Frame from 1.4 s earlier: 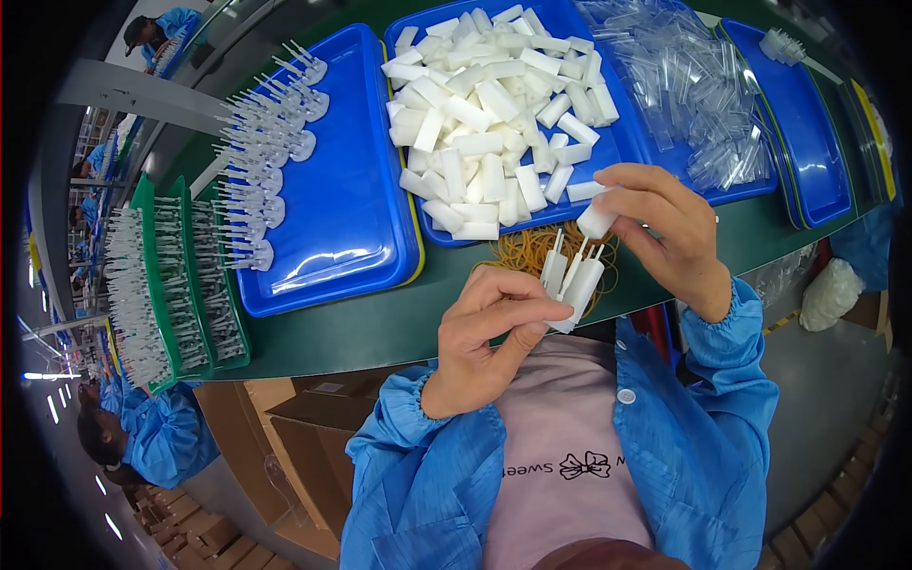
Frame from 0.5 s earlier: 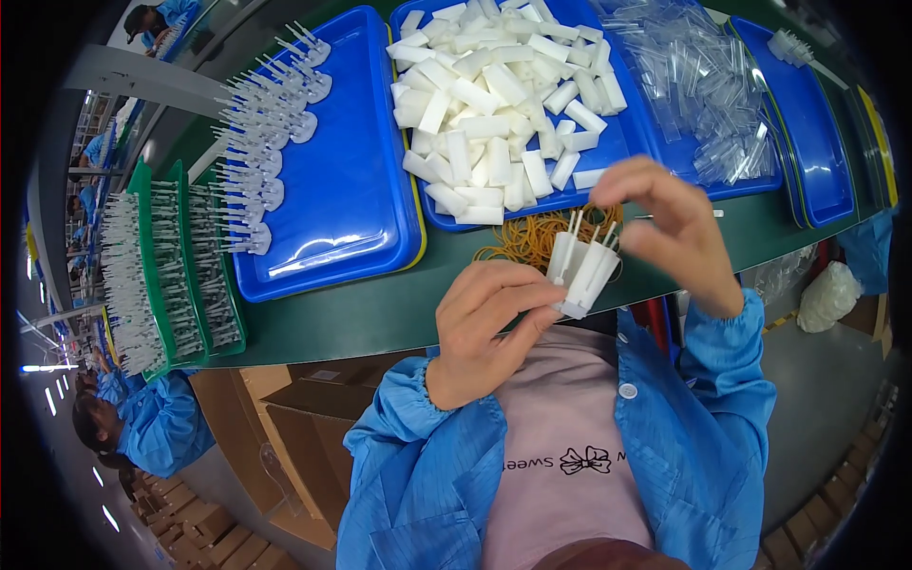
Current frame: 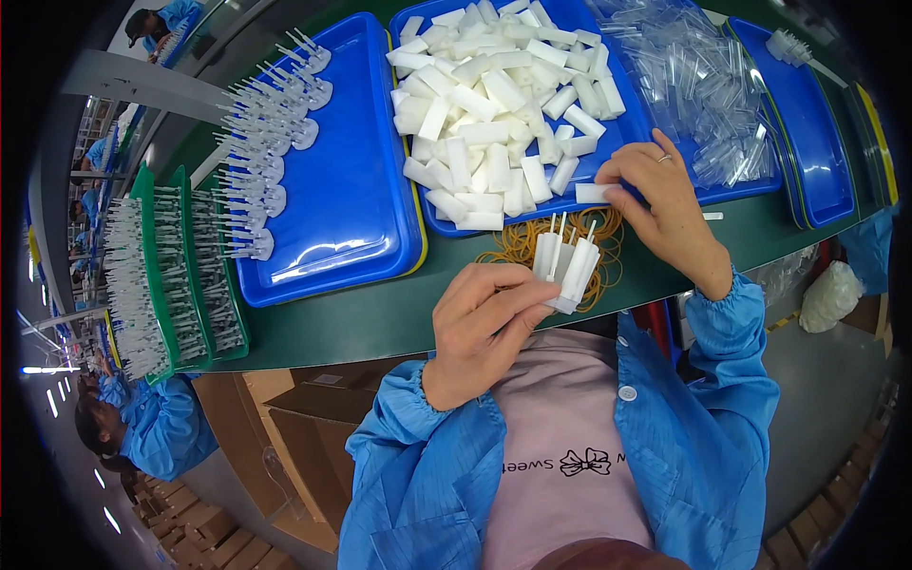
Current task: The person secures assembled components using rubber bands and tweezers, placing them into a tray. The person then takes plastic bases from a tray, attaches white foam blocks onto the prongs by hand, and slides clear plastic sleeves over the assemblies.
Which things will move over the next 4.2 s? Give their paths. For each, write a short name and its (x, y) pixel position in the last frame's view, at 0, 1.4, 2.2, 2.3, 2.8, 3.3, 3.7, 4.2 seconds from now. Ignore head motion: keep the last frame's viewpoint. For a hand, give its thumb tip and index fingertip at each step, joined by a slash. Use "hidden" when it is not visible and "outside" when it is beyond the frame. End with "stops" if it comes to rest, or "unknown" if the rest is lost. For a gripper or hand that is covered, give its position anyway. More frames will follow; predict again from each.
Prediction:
white pronged plastic base: (564, 272) (595, 297) (558, 267) (530, 250) (540, 294) (528, 273) (555, 276) (548, 287)
white foam block: (596, 192) (608, 307) hidden hidden hidden hidden hidden hidden
clear plastic sleeve: hidden hidden hidden hidden hidden hidden (637, 242) (611, 263)
left hand: (539, 308)/(547, 287) (576, 329)/(547, 248) (540, 285)/(537, 221) (512, 262)/(531, 217) (522, 299)/(563, 252) (512, 268)/(542, 235) (521, 264)/(556, 228) (495, 266)/(553, 228)
right hand: (614, 198)/(609, 181) (602, 286)/(611, 283) (668, 192)/(674, 150) (692, 156)/(693, 123) (666, 144)/(672, 126) (703, 147)/(700, 113) (669, 254)/(652, 225) (641, 274)/(635, 213)

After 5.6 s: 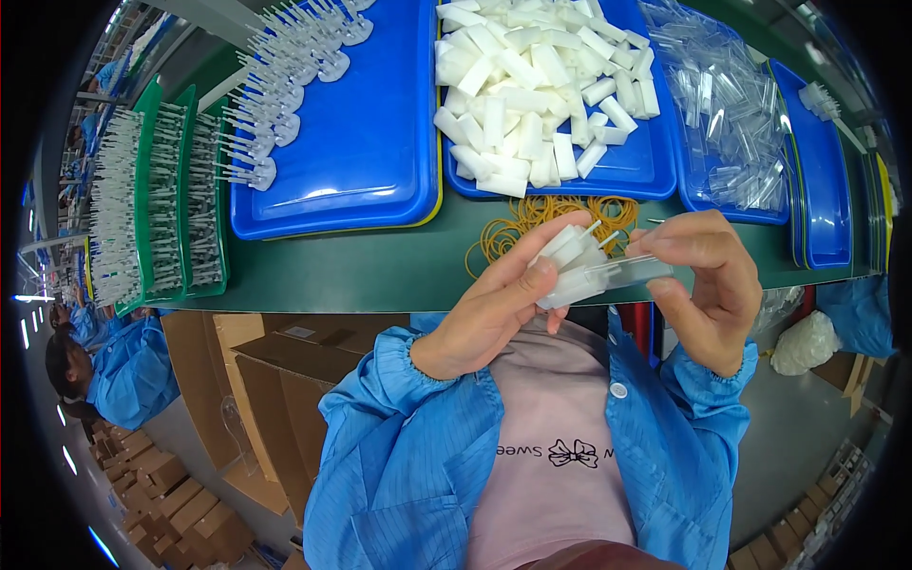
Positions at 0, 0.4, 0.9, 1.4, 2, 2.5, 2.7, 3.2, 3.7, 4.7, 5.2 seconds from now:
white pronged plastic base: (571, 266) (569, 270) (572, 271) (580, 280) (589, 263) (588, 263) (587, 261) (566, 251) (559, 269) (563, 272) (549, 266)
clear plastic sleeve: (631, 269) (612, 247) (605, 250) (613, 254) (611, 217) (599, 260) (598, 259) (572, 249) hidden hidden hidden
left hand: (552, 252)/(580, 219) (557, 264)/(578, 226) (569, 262)/(586, 230) (569, 265)/(597, 257) (559, 248)/(598, 235) (562, 256)/(596, 241) (562, 256)/(593, 241) (545, 254)/(572, 226) (516, 232)/(576, 232) (576, 314)/(567, 250) (566, 302)/(562, 251)
right hand: (654, 278)/(657, 250) (636, 250)/(629, 217) (632, 254)/(618, 222) (633, 256)/(617, 221) (590, 299)/(624, 172) (589, 299)/(597, 213) (585, 297)/(598, 215) (659, 221)/(675, 146) (695, 159)/(700, 132) (682, 255)/(635, 246) (612, 282)/(631, 260)

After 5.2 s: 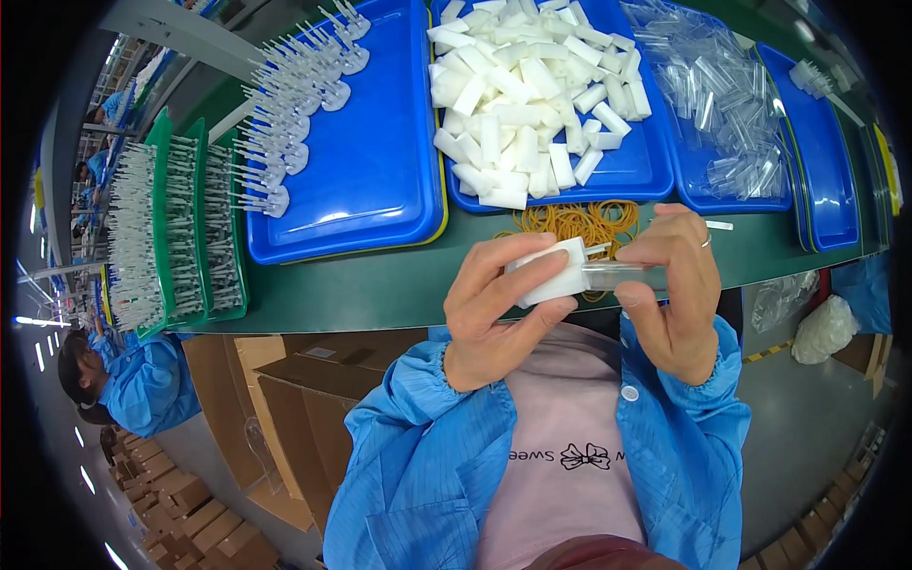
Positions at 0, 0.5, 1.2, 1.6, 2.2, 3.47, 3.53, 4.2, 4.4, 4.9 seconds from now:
white pronged plastic base: (550, 272) (567, 268) (584, 271) (583, 256) (587, 258) (604, 270) (603, 269) (599, 275) (608, 292) (611, 283)
clear plastic sleeve: (624, 276) (605, 274) (605, 292) (598, 277) (599, 274) (616, 288) (615, 285) hidden hidden hidden
clear plastic sleeve: hidden hidden hidden hidden hidden (665, 230) (660, 228) (676, 271) (681, 271) (635, 246)
left hand: (570, 305)/(561, 256) (567, 300)/(526, 211) (559, 315)/(545, 254) (560, 288)/(549, 235) (552, 280)/(547, 237) (565, 296)/(578, 234) (566, 296)/(579, 233) (578, 321)/(586, 265) (582, 336)/(606, 291) (597, 277)/(617, 259)
right hand: (611, 282)/(628, 259) (613, 282)/(628, 256) (631, 296)/(642, 279) (619, 280)/(625, 261) (710, 168)/(717, 156) (709, 239)/(699, 203) (695, 247)/(685, 208) (683, 291)/(700, 249) (690, 291)/(700, 244) (652, 265)/(653, 222)

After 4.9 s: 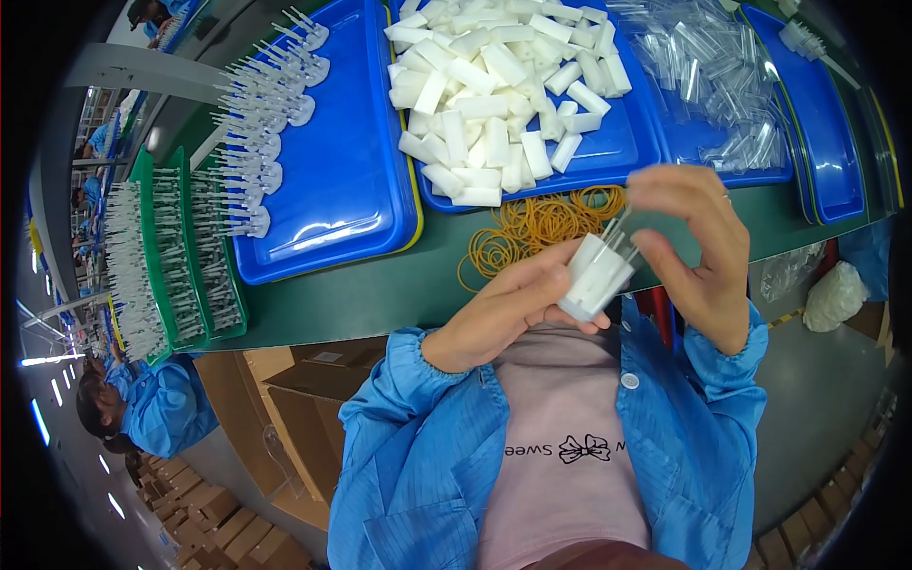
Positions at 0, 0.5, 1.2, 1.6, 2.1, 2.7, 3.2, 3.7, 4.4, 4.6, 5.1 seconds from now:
white pronged plastic base: (596, 278) (599, 278) (562, 248) (565, 259) (576, 258) (550, 264) (551, 265) (549, 266) (552, 257) (547, 247) (573, 282)
clear plastic sleeve: hidden hidden hidden hidden (678, 234) (620, 265) (624, 270) (622, 270) (623, 242) (606, 256) (595, 237)
left hand: (576, 276)/(604, 249) (582, 278)/(614, 252) (538, 240)/(578, 222) (535, 260)/(581, 234) (581, 292)/(571, 226) (567, 303)/(549, 233) (566, 303)/(550, 238) (563, 295)/(563, 247) (565, 285)/(564, 244) (558, 272)/(559, 234) (556, 271)/(584, 242)
right hand: (638, 256)/(634, 212) (597, 328)/(620, 204) (725, 166)/(715, 135) (689, 127)/(677, 100) (704, 229)/(709, 209) (616, 276)/(630, 228) (618, 289)/(649, 226) (609, 291)/(632, 233) (634, 260)/(633, 231) (629, 262)/(634, 234) (621, 242)/(611, 191)

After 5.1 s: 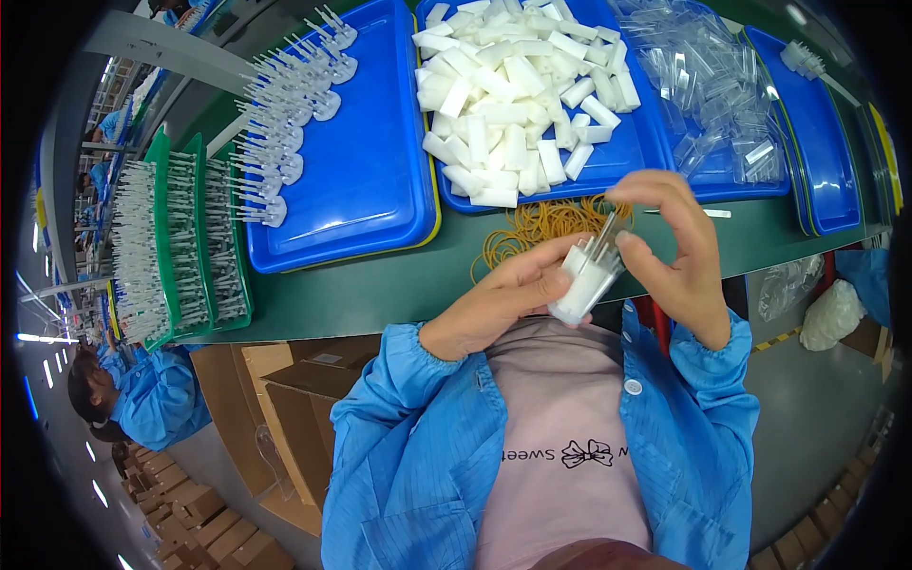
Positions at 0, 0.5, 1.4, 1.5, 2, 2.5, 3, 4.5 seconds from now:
white pronged plastic base: (583, 282) (585, 273) (559, 254) (568, 255) (569, 256) (589, 269) (580, 268) (574, 264)
clear plastic sleeve: hidden hidden hidden hidden hidden (712, 263) (674, 261) (634, 251)
left hand: (569, 269)/(593, 246) (570, 266)/(595, 244) (534, 251)/(564, 219) (542, 248)/(568, 220) (542, 255)/(574, 220) (583, 301)/(574, 228) (585, 309)/(565, 239) (582, 307)/(570, 248)
right hand: (630, 244)/(622, 195) (575, 327)/(583, 190) (706, 163)/(696, 135) (702, 159)/(687, 140) (689, 156)/(684, 140) (715, 273)/(736, 236) (688, 257)/(716, 233) (638, 236)/(665, 228)

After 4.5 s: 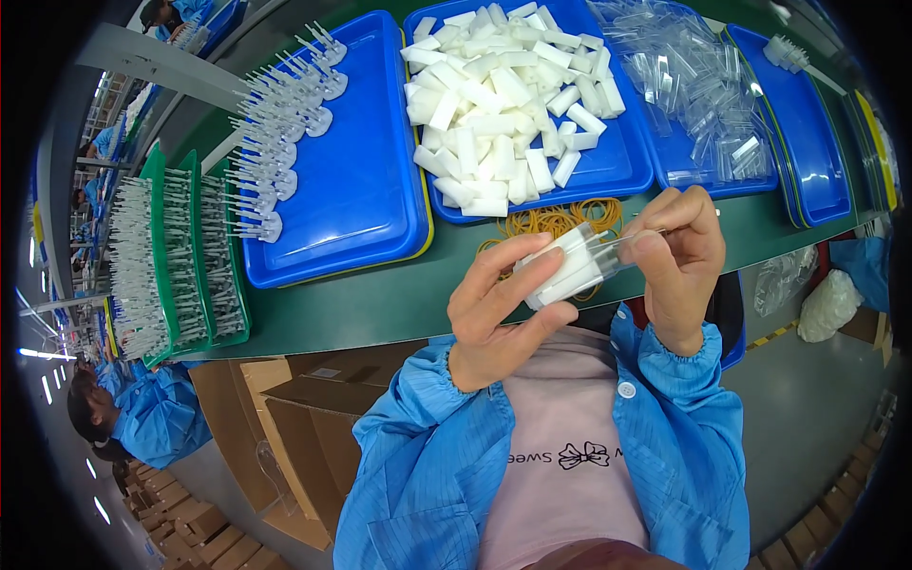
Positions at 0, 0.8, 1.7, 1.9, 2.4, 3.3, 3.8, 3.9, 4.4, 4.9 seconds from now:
white pronged plastic base: (564, 268) (591, 277) (543, 279) (479, 258) (490, 274) (519, 259) (508, 311) (511, 323) (577, 301) (611, 278)
clear plastic sleeve: (623, 252) (604, 219) hidden hidden hidden hidden hidden hidden hidden hidden
yellow rubber band: hidden hidden hidden hidden hidden (593, 255) (596, 302) (573, 305) (581, 289) (588, 273)
left hand: (575, 310)/(559, 253) (575, 253)/(609, 236) (529, 254)/(583, 236) (450, 246)/(504, 213) (552, 299)/(518, 217) (568, 299)/(550, 244) (566, 346)/(522, 270) (574, 353)/(520, 261) (596, 361)/(553, 201) (575, 277)/(582, 195)
right hand: (625, 238)/(652, 228) (615, 275)/(625, 195) (596, 296)/(604, 206) (671, 205)/(674, 193) (627, 214)/(635, 214) (608, 316)/(608, 302) (664, 313)/(634, 266) (620, 310)/(587, 246) (550, 325)/(556, 296) (594, 310)/(609, 254)

